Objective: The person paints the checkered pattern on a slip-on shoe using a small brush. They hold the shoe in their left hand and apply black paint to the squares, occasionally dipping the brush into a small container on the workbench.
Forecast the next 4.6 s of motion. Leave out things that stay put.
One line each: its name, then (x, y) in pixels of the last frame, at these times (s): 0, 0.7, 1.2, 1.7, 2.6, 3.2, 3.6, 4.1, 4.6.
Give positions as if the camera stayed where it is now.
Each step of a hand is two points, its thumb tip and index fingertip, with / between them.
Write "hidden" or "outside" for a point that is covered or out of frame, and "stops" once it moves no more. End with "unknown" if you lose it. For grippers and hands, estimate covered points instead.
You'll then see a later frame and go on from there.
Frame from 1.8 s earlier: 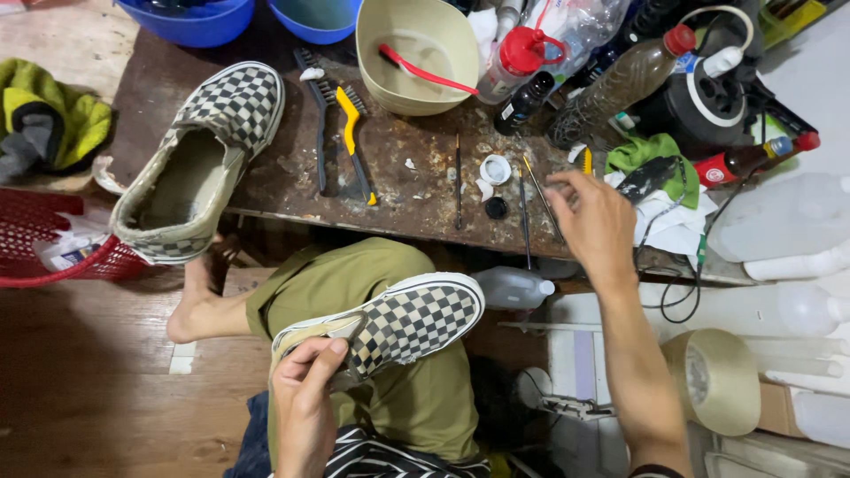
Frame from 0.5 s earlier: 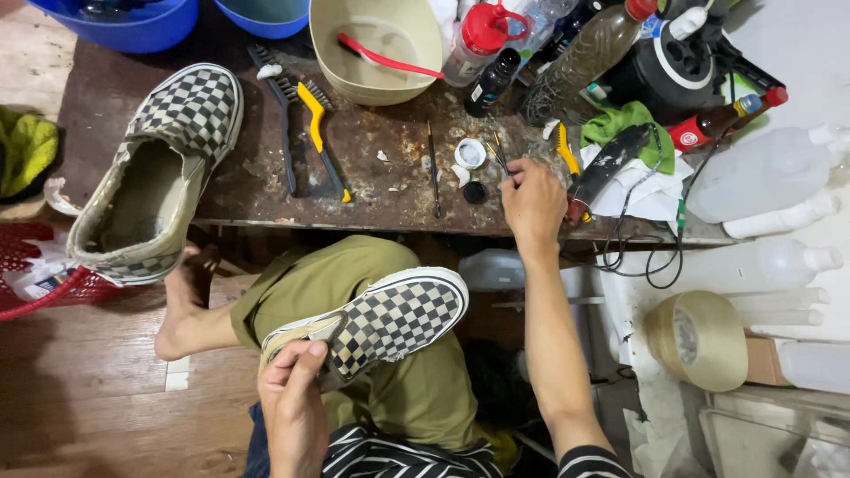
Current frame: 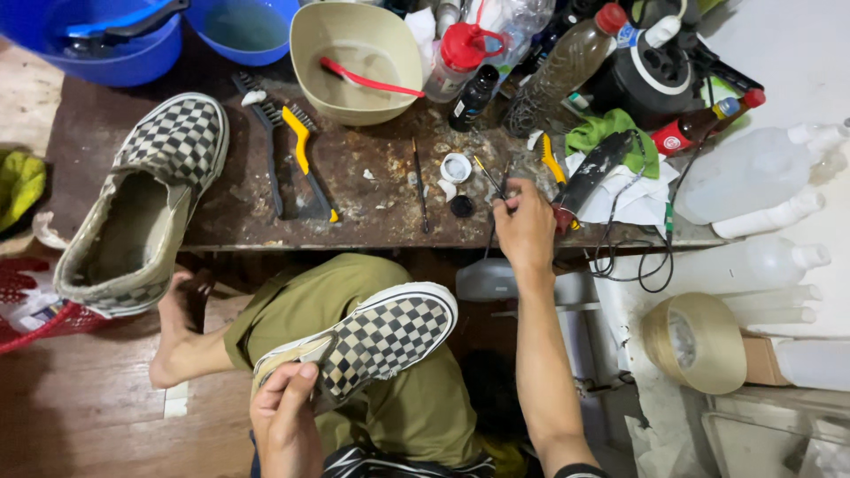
checkered slip-on shoe: (357, 344) (359, 346) (361, 347) (353, 354) (364, 345) (376, 330) (376, 329) (378, 326) (359, 332)
long black paintbrush with gold ferrule: (420, 185) (420, 185) (420, 185) (397, 185) (531, 188) (523, 179) (517, 178) (570, 218) (473, 280)
dark blue thin paintbrush: (497, 210) (471, 206) stops
left hand: (308, 369)/(316, 377) (310, 368)/(317, 374) (314, 367)/(318, 376) (305, 356)/(309, 367) (316, 364)/(322, 373) (326, 352)/(331, 360) (328, 347)/(334, 357) (342, 344)/(347, 357) (355, 343)/(365, 354)
right hand: (500, 201)/(509, 183) (498, 185)/(499, 177) (418, 167)/(421, 156) (402, 165)/(408, 151) (512, 182)/(524, 153) (498, 185)/(485, 193) (495, 185)/(482, 194) (578, 224)/(554, 212) (427, 303)/(422, 311)

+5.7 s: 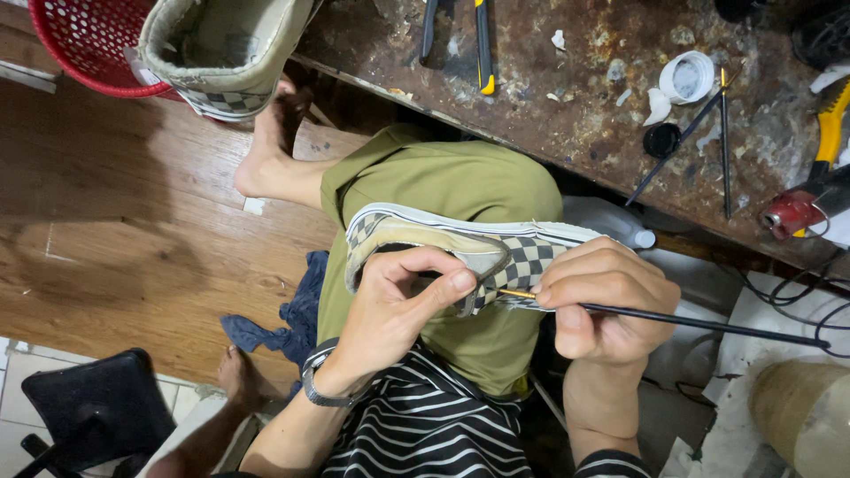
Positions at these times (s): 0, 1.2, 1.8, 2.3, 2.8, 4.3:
checkered slip-on shoe: (475, 259) (475, 258) (475, 258) (475, 258) (476, 256) (511, 259)
long black paintbrush with gold ferrule: (660, 317) (663, 318) (661, 315) (660, 313) (660, 312) (807, 142)
right hand: (551, 299)/(540, 303) (551, 297)/(541, 302) (550, 299)/(539, 304) (551, 296)/(540, 302) (551, 298)/(540, 299) (760, 131)/(736, 136)

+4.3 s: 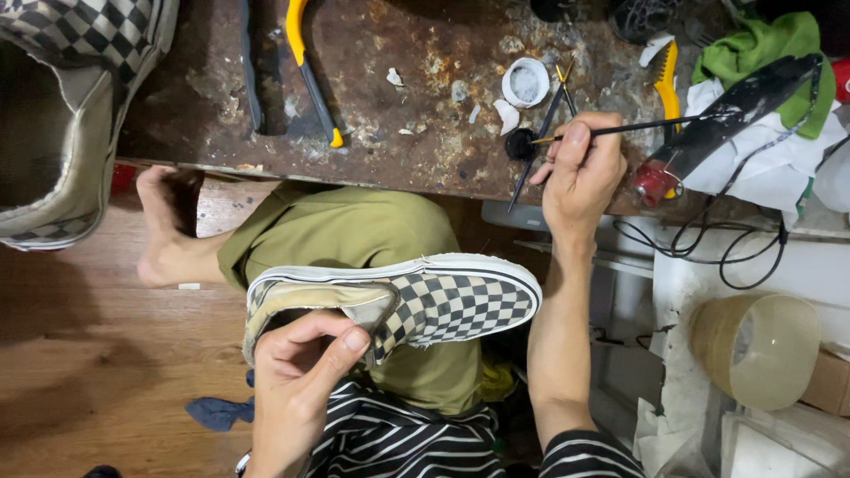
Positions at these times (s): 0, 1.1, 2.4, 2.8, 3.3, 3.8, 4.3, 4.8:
checkered slip-on shoe: (392, 305) (374, 302) (360, 303) stops
long black paintbrush with gold ferrule: (624, 127) (542, 354) (512, 360) (507, 360) stops
right hand: (582, 127)/(570, 132) (468, 348)/(460, 343) (439, 350)/(437, 340) (436, 351)/(432, 341) (436, 354)/(433, 344) (430, 353)/(431, 347) stops

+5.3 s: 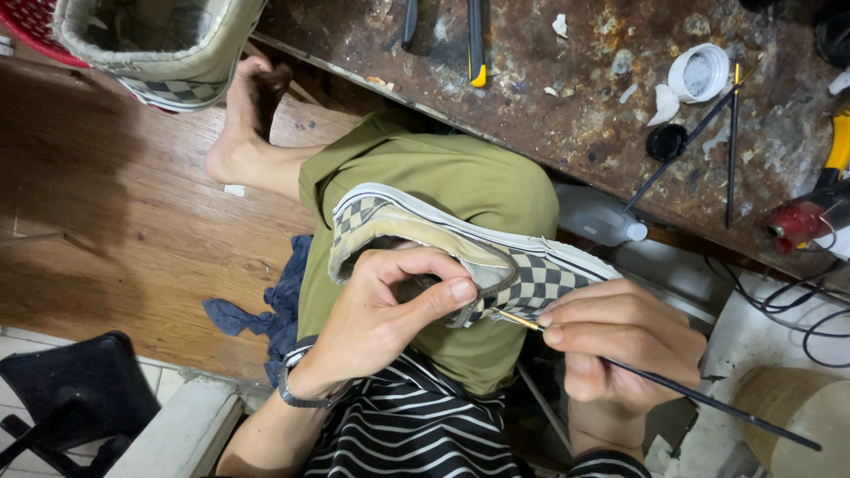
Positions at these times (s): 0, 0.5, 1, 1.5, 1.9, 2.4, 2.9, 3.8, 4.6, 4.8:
long black paintbrush with gold ferrule: (653, 377) (653, 374) (651, 377) (652, 373) (656, 373) (655, 372) (650, 372) (659, 373) (661, 374) (673, 371)
right hand: (562, 348)/(549, 335) (568, 343)/(551, 330) (568, 338)/(552, 336) (568, 331)/(554, 331) (572, 335)/(556, 328) (570, 333)/(554, 325) (567, 337)/(551, 325) (573, 321)/(557, 327) (572, 322)/(556, 327) (586, 339)/(568, 334)

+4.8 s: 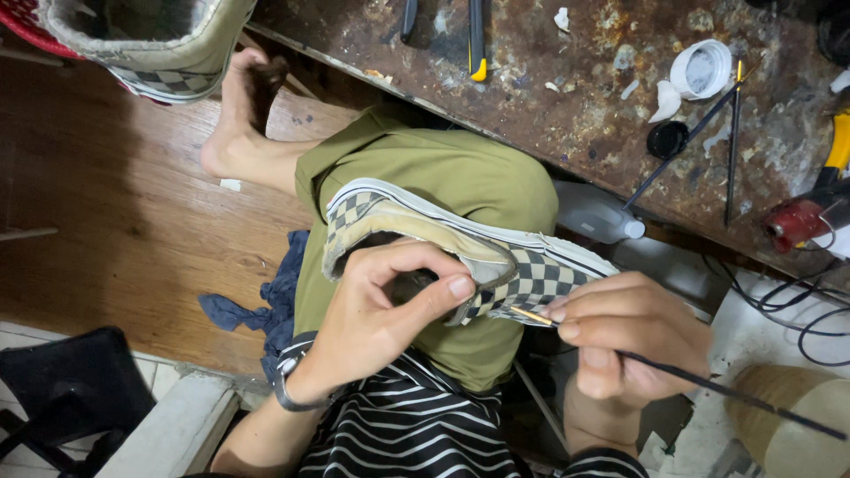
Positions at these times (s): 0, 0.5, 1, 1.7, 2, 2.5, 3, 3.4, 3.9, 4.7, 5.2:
checkered slip-on shoe: (475, 259) (491, 266) (493, 263) (475, 256) stops
long black paintbrush with gold ferrule: (673, 370) (707, 380) (700, 374) (630, 366) (629, 367) (630, 371) (626, 370) (626, 371) (624, 369) (632, 372) (631, 373)
left hand: (471, 279)/(469, 288) (480, 299)/(472, 292) (474, 294)/(469, 300) (458, 284)/(451, 287) (458, 284)/(449, 288) stops
right hand: (586, 338)/(567, 333) (630, 367)/(601, 356) (617, 344)/(585, 339) (559, 345)/(542, 326) (554, 337)/(539, 322) (552, 346)/(537, 326) stops

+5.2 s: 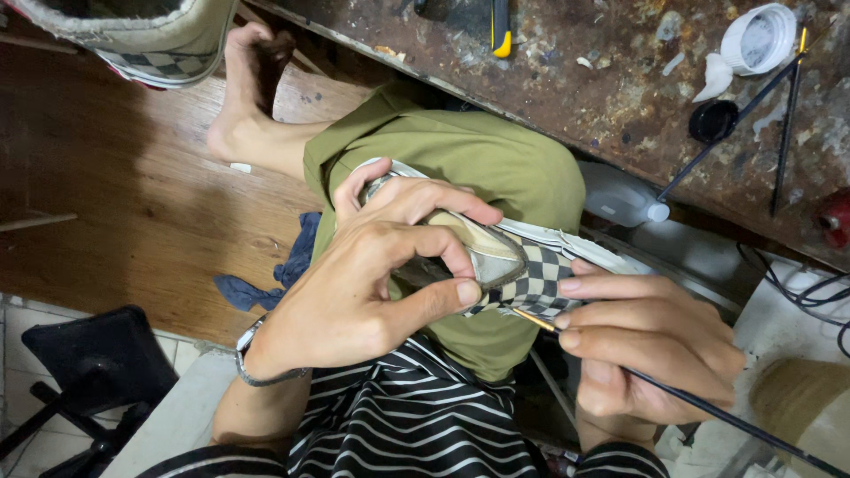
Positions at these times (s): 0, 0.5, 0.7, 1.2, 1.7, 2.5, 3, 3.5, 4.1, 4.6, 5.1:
checkered slip-on shoe: (498, 259) (499, 260) (498, 261) (513, 267) (535, 286) (426, 253) (452, 243) (471, 215) (473, 224) (474, 229) (497, 220)
long black paintbrush with gold ferrule: (677, 393) (676, 393) (678, 391) (761, 402) outside (812, 353) (823, 308) outside outside (844, 300) (630, 414)
left hand: (480, 291)/(466, 296) (482, 291)/(468, 296) (480, 292)/(466, 299) (487, 293)/(471, 298) (427, 322)/(436, 334) (416, 354)/(408, 353) (454, 346)/(441, 346) (456, 321)/(437, 327) (468, 330)/(448, 334) (460, 338)/(449, 340) (467, 340)/(450, 339)
right hand: (583, 361)/(566, 333) (584, 361)/(565, 334) (583, 363)/(568, 333) (692, 388)/(649, 359) outside (768, 324)/(763, 297) (802, 282)/(793, 258) (825, 174)/(809, 166) (812, 145)/(784, 141) (804, 265)/(781, 256) (580, 396)/(566, 367)

